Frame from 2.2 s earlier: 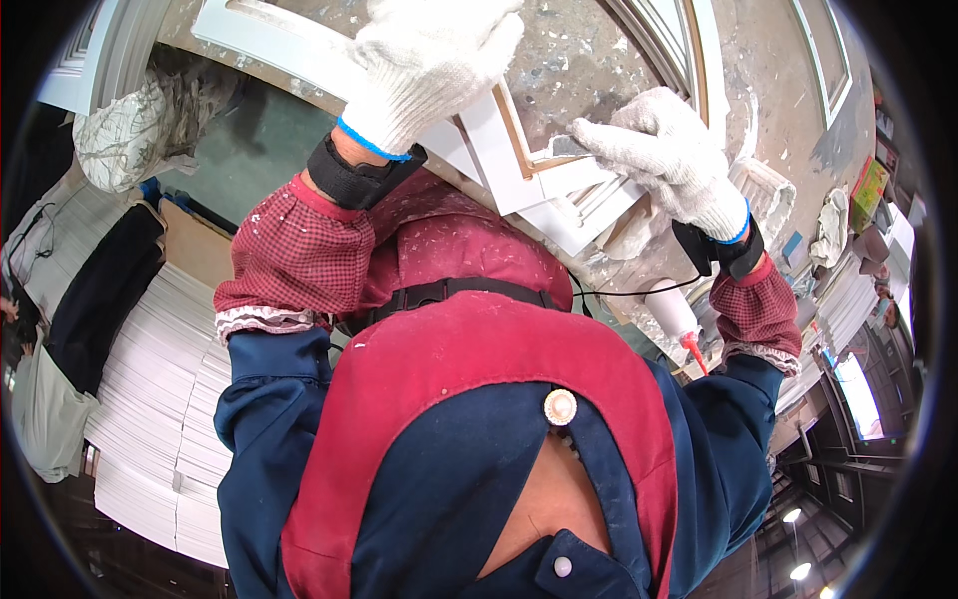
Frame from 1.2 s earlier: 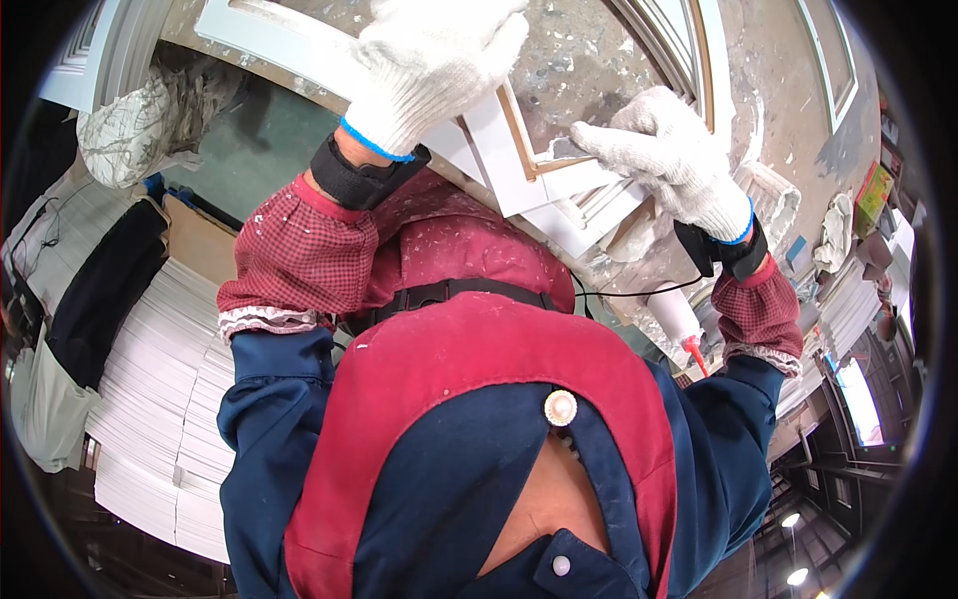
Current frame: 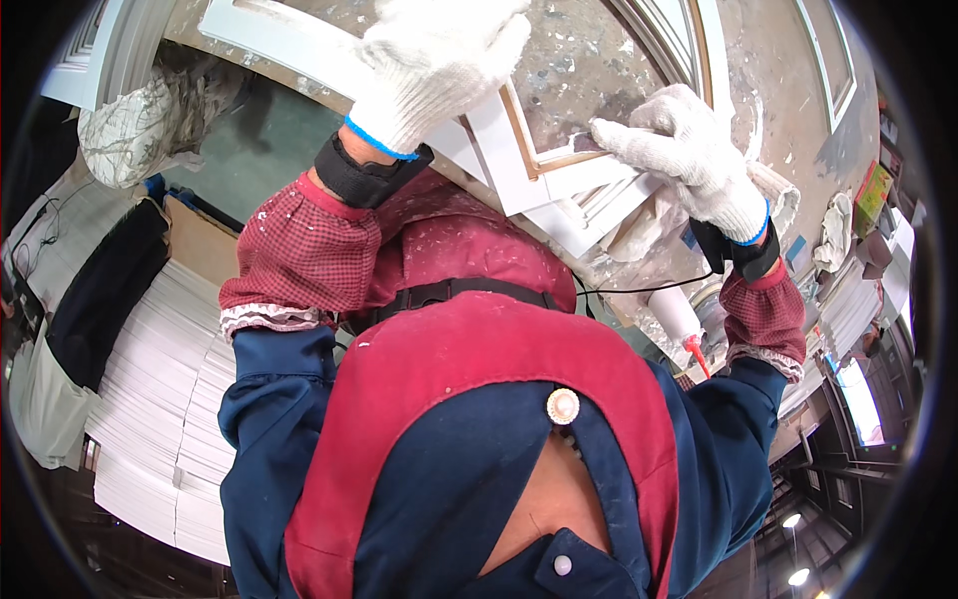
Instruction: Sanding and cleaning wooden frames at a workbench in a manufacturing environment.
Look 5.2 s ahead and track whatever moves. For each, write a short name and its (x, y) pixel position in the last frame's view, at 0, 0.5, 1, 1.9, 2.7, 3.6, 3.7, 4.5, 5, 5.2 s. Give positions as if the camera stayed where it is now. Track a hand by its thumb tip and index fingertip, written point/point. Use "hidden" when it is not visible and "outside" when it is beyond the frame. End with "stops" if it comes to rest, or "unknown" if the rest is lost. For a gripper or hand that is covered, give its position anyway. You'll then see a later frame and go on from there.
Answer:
white wooden frame with brown inner groove: (590, 52) (591, 55) (567, 13) outside outside outside outside outside outside outside
small metal scraper blade: (587, 141) (587, 143) (780, 139) hidden hidden hidden hidden hidden hidden hidden
left hand: (529, 17)/outside (529, 18)/(533, 0) (518, 26)/(523, 12) (534, 25)/(534, 19) (536, 24)/(535, 17) (542, 29)/(537, 21) (538, 33)/(539, 20) outside (467, 7)/outside (453, 25)/outside
right hand: (605, 144)/(663, 170) (649, 166)/(596, 137) (775, 173)/(765, 151) (739, 242)/(762, 246) (647, 192)/(657, 159) (675, 199)/(674, 182) (671, 208)/(669, 199) (685, 211)/(677, 202) (692, 211)/(726, 201) (693, 216)/(726, 202)

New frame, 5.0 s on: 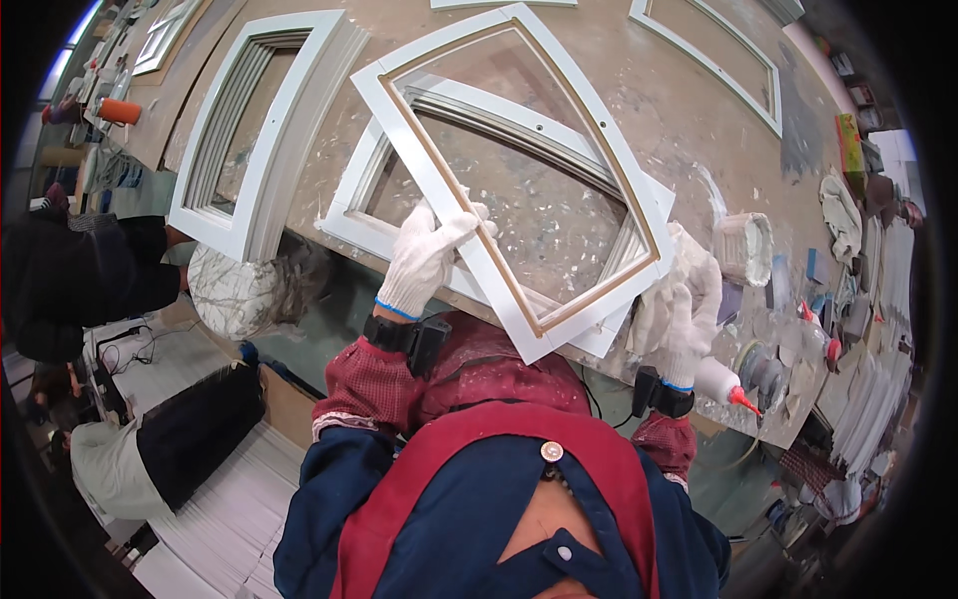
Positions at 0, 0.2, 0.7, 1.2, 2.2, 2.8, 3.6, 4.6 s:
white wooden frame with brown inner groove: (512, 172) (516, 176) (527, 228) (512, 235) (487, 219) (512, 216) (502, 218) (516, 208)
left hand: (468, 214)/(465, 196) (463, 227)/(462, 203) (453, 236)/(461, 220) (378, 301)/(382, 297) (368, 273)/(384, 266) (391, 293)/(373, 286) (382, 273)/(363, 269) (524, 291)/(538, 247)
right hand: (681, 290)/(707, 265) (680, 293)/(704, 267) (628, 316)/(653, 281) (578, 367)/(598, 329) (688, 275)/(701, 250) (668, 248)/(691, 223) (682, 223)/(683, 210) (709, 314)/(730, 320)

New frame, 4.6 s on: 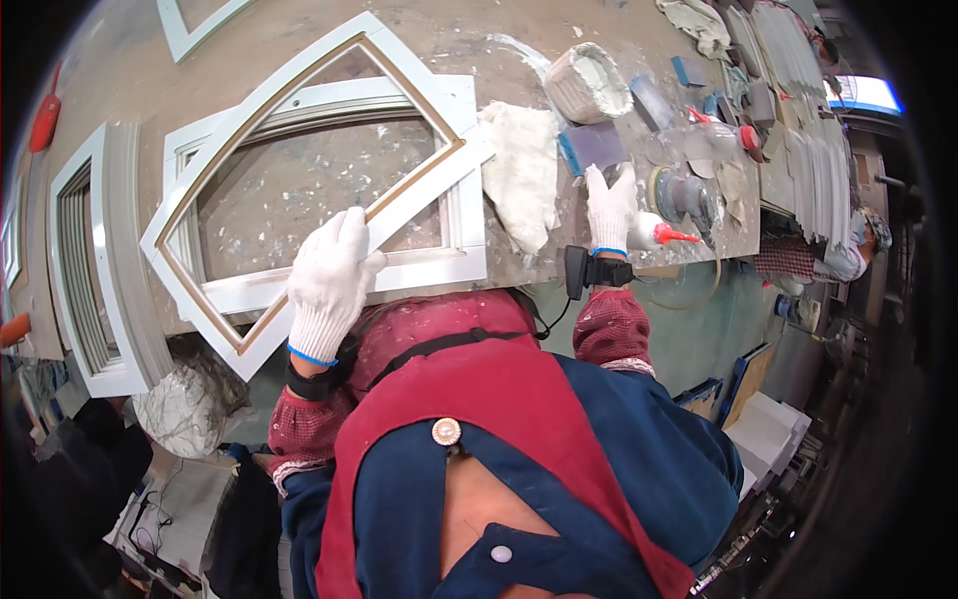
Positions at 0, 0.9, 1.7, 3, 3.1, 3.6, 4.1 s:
white wooden frame with brown inner groove: (317, 187) (299, 193) (298, 186) (293, 184) (289, 191) (295, 185) (300, 193)
left hand: (375, 257)/(358, 209) (386, 247)/(350, 195) (390, 250)/(352, 200) (399, 245)/(364, 201) (397, 245)/(361, 201) (400, 248)/(369, 209) (389, 250)/(359, 201)
right hand: (595, 169)/(622, 163) (600, 191)/(626, 171) (628, 112)/(627, 91) (642, 100)/(646, 97) (641, 99)/(644, 95) (654, 73)/(651, 82) (502, 158)/(488, 131)

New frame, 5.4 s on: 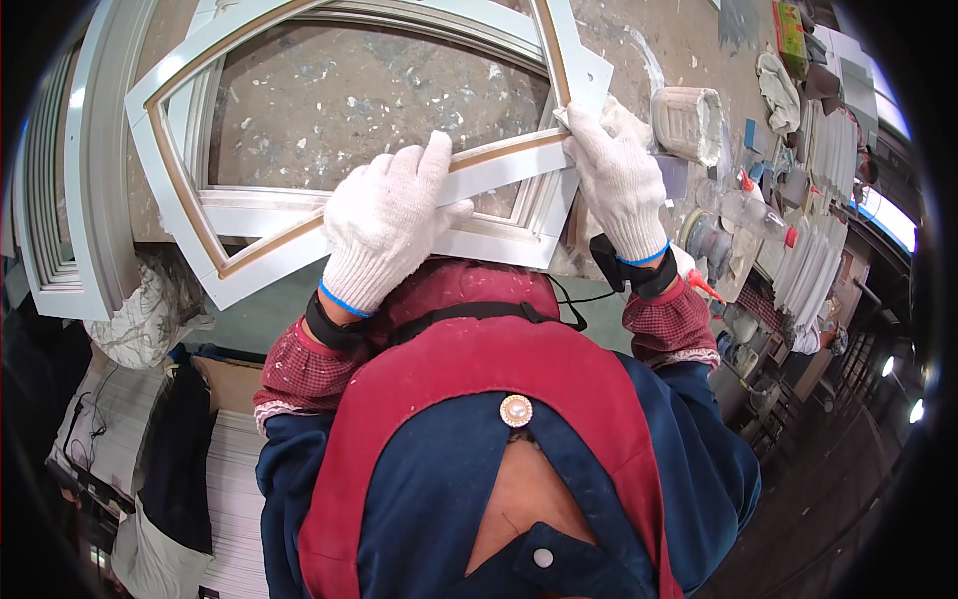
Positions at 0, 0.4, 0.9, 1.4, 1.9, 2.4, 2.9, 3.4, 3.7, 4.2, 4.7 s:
small metal scraper blade: (564, 118) (561, 116) (570, 132) (559, 117) (582, 143) (592, 133) (581, 132) (588, 128) (584, 95) (627, 96) (694, 176)
left hand: (455, 210)/(438, 139) (454, 208)/(439, 138) (457, 209)/(441, 138) (454, 205)/(444, 140) (455, 207)/(442, 140) (455, 207)/(442, 140) (451, 211)/(437, 142) (417, 246)/(408, 177) (417, 255)/(410, 182) (417, 256)/(413, 182) (415, 241)/(407, 175)
right hand: (575, 147)/(573, 113) (570, 146)/(567, 109) (580, 157)/(581, 127) (564, 144)/(566, 112) (597, 161)/(590, 142) (612, 146)/(592, 143) (601, 148)/(583, 150) (608, 148)/(591, 132) (598, 127)/(589, 95) (622, 124)/(632, 92) (680, 178)/(696, 172)

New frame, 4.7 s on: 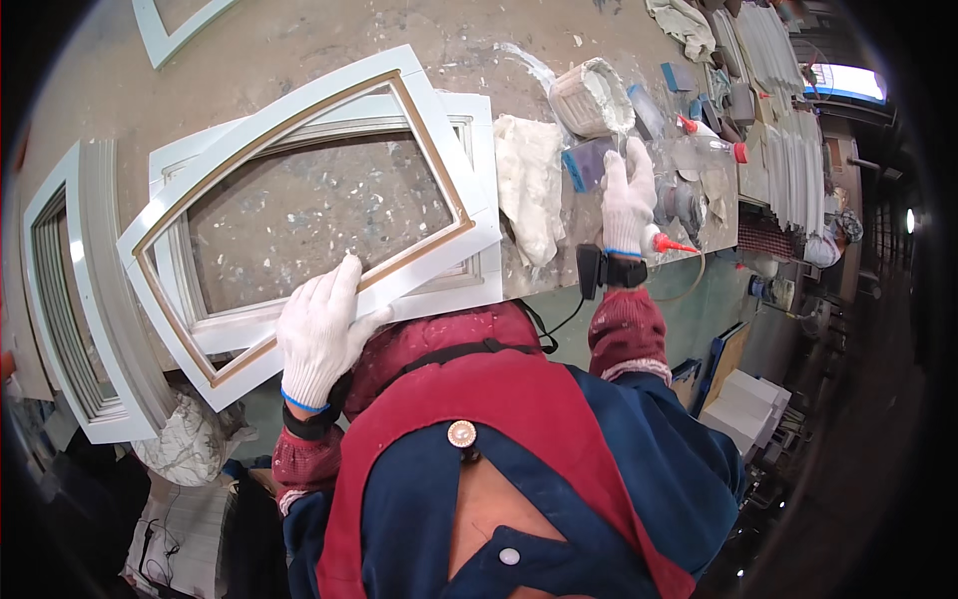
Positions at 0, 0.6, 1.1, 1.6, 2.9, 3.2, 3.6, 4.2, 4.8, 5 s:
white wooden frame with brown inner groove: (307, 217) (301, 228) (302, 229) (296, 232) stops
small metal scraper blade: (621, 147) (625, 180) (627, 215) (627, 215) hidden hidden hidden hidden hidden hidden
right hand: (609, 156)/(625, 142) (607, 166)/(620, 153) (541, 177)/(546, 158) (469, 211)/(461, 180) (493, 216)/(482, 189) (475, 212)/(448, 193) (480, 219)/(461, 201) (478, 211)/(457, 194) (497, 216)/(467, 203) (479, 215)/(449, 199)

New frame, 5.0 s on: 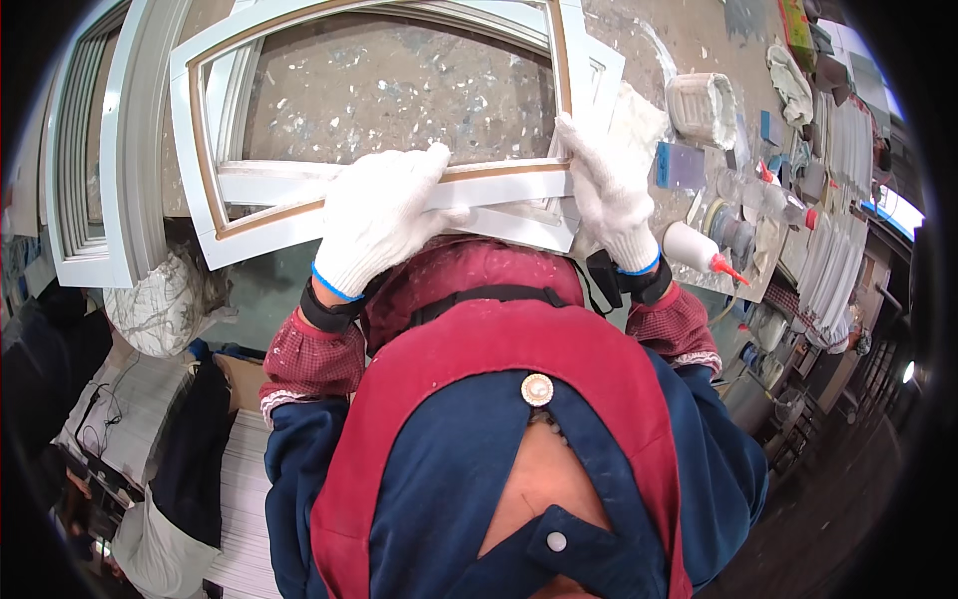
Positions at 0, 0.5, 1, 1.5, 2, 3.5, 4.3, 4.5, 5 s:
white wooden frame with brown inner groove: (377, 102) (380, 99) (385, 102) (396, 95) (382, 96) (373, 113) (381, 95) (390, 98) (399, 91)
blue and purple sanding sponge: (681, 166) (681, 166) (681, 166) (681, 166) (688, 157) (590, 81) (594, 61) (594, 23) (460, 33)
left hand: (455, 218)/(440, 157) (461, 220)/(442, 155) (456, 215)/(436, 152) (459, 203)/(439, 146) (471, 200)/(453, 148) (466, 215)/(470, 155) (470, 216)/(468, 156) (465, 222)/(465, 161) (458, 226)/(458, 162)
right hand: (579, 159)/(562, 130) (544, 157)/(530, 121) (636, 148)/(651, 134) (677, 170)/(695, 166) (660, 162)/(688, 152) (586, 105)/(586, 62) (589, 101)/(570, 61) (596, 61)/(574, 30) (492, 89)/(461, 64)

